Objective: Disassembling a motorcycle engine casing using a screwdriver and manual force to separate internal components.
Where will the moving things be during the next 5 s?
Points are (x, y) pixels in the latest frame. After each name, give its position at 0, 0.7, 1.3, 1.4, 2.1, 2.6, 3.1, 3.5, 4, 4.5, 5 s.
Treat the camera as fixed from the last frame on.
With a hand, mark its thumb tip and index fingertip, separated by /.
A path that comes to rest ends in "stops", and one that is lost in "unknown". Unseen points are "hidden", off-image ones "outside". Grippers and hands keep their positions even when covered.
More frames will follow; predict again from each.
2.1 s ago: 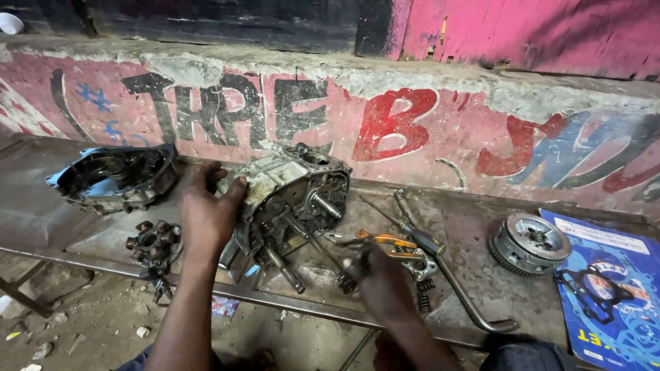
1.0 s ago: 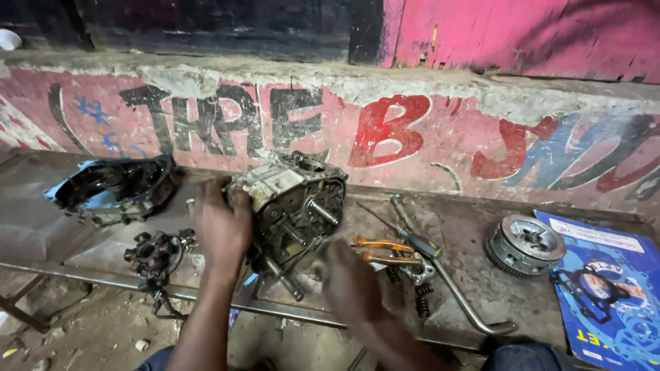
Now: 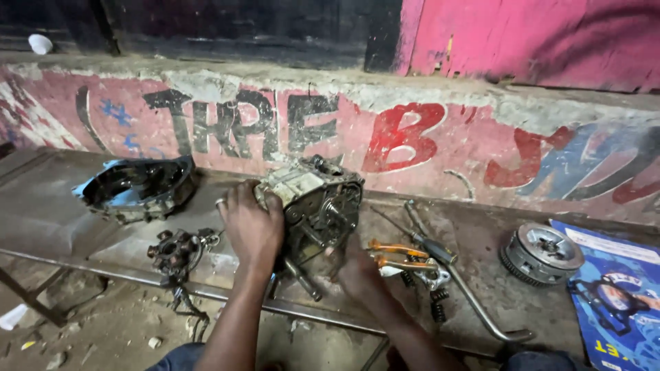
left hand: (271, 193)/(255, 183) (271, 198)/(258, 183) (281, 200)/(256, 182) (293, 210)/(257, 182) (303, 235)/(259, 183) (294, 233)/(258, 186) (295, 234)/(258, 184) (291, 233)/(258, 184) (292, 234)/(260, 184) (282, 233)/(259, 181) (286, 234)/(258, 185)
right hand: (329, 252)/(335, 245) (320, 243)/(331, 239) (311, 251)/(325, 243) (311, 249)/(324, 241) (311, 255)/(333, 244) (310, 250)/(332, 241) (310, 252)/(331, 246) (319, 259)/(333, 240) (310, 251)/(327, 246) (310, 251)/(329, 245) (335, 255)/(333, 244)

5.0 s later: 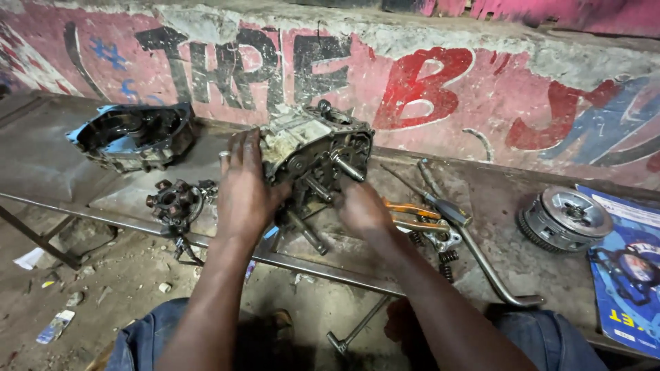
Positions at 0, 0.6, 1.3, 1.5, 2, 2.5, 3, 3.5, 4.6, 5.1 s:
left hand: (287, 188)/(256, 132) (281, 192)/(255, 132) (277, 190)/(253, 134) (279, 191)/(255, 134) (291, 198)/(244, 138) (297, 191)/(238, 152) (298, 162)/(278, 159) (309, 156)/(256, 146) (287, 169)/(259, 145) (290, 169)/(257, 145)
right hand: (340, 213)/(338, 202) (336, 166)/(333, 165) (318, 208)/(332, 186) (316, 207)/(330, 188) (308, 207)/(328, 193) (325, 205)/(332, 183) (342, 161)/(330, 161) (355, 173)/(353, 169) (321, 190)/(371, 136) (338, 175)/(365, 142)

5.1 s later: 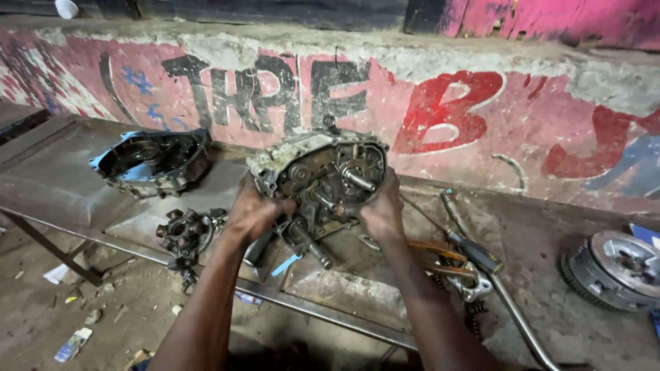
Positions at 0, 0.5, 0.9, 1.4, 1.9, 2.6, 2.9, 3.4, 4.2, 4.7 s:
metal engine crankcase: (320, 185) (320, 181) (319, 184) (322, 177) (321, 185) (310, 191) (310, 196) stops
left hand: (299, 209)/(268, 179) (306, 215)/(266, 179) (308, 221)/(262, 182) (307, 218)/(258, 180) (309, 225)/(263, 188) (261, 190)/(257, 195) (250, 154)/(265, 178) (287, 147)/(292, 164) (280, 191)/(279, 195) (279, 196)/(277, 194)
right hand: (354, 209)/(384, 174) (363, 205)/(389, 171) (357, 207)/(386, 172) (359, 211)/(385, 170) (358, 222)/(392, 171) (344, 219)/(362, 182) (373, 228)/(367, 213) (364, 223)/(357, 212) (358, 238)/(350, 214) (343, 238)/(352, 225)

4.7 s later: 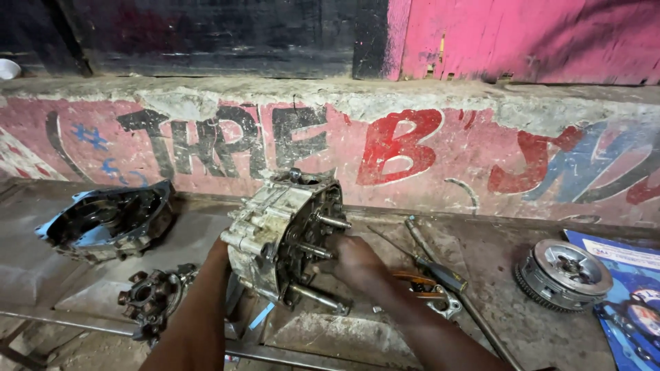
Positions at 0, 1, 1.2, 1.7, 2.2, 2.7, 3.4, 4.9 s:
metal engine crankcase: (286, 235) (289, 228) (285, 227) (290, 227) (294, 228) (293, 227) (290, 227) (311, 235)
left hand: (251, 238)/(249, 235) (255, 208)/(227, 212) (267, 218)/(219, 211) (257, 215)/(228, 193) (254, 212)/(235, 187) (246, 220)/(230, 193) (262, 263)/(231, 209) (291, 279)/(247, 219)
right hand: (321, 272)/(328, 258) (315, 256)/(316, 251) (308, 245)/(316, 262) (310, 271)/(320, 267) (296, 273)/(306, 278) (299, 265)/(304, 275) (312, 270)/(316, 258) (315, 278)/(309, 270)

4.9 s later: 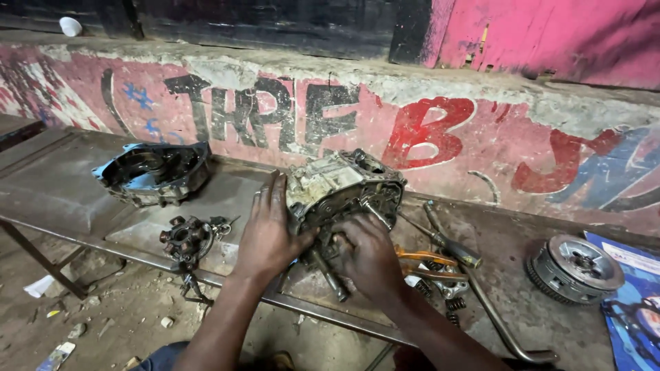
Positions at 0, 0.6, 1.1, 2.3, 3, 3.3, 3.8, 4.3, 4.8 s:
left hand: (317, 239)/(284, 179) (320, 236)/(282, 182) (321, 238)/(284, 182) (322, 234)/(285, 180) (321, 228)/(286, 181) (319, 229)/(287, 180) (322, 230)/(286, 183) (292, 167)/(289, 168) (296, 176)/(295, 171)
right hand: (339, 241)/(335, 232) (335, 232)/(336, 224) (329, 236)/(334, 222) (340, 220)/(344, 214) (346, 204)/(359, 197) (358, 207)/(361, 202) (363, 208)/(364, 202) (364, 239)/(389, 216) (354, 236)/(385, 215)

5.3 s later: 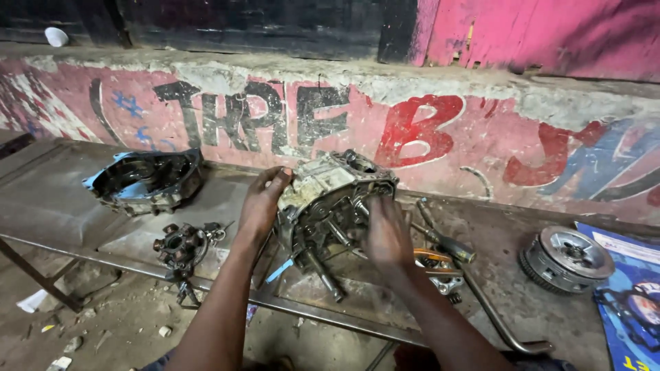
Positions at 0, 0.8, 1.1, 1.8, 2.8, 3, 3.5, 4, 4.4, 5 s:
metal engine crankcase: (333, 206) (327, 205) (332, 206) (336, 203) (338, 201) (338, 201) (338, 202) (342, 201) (342, 202) (351, 203)
left hand: (289, 174)/(283, 171) (298, 252)/(267, 185) (306, 252)/(280, 182) (307, 243)/(282, 180) (314, 238)/(283, 184) (316, 233)/(284, 181) (313, 233)/(284, 180) (319, 231)/(294, 171) (321, 228)/(305, 175) (324, 231)/(311, 177)
right hand: (361, 234)/(371, 206) (308, 249)/(312, 243) (313, 251)/(317, 239) (322, 229)/(331, 223) (325, 226)/(329, 221) (328, 223)/(330, 221) (324, 228)/(327, 219) (354, 207)/(354, 204) (532, 221)/(542, 217) (554, 270)/(557, 222)

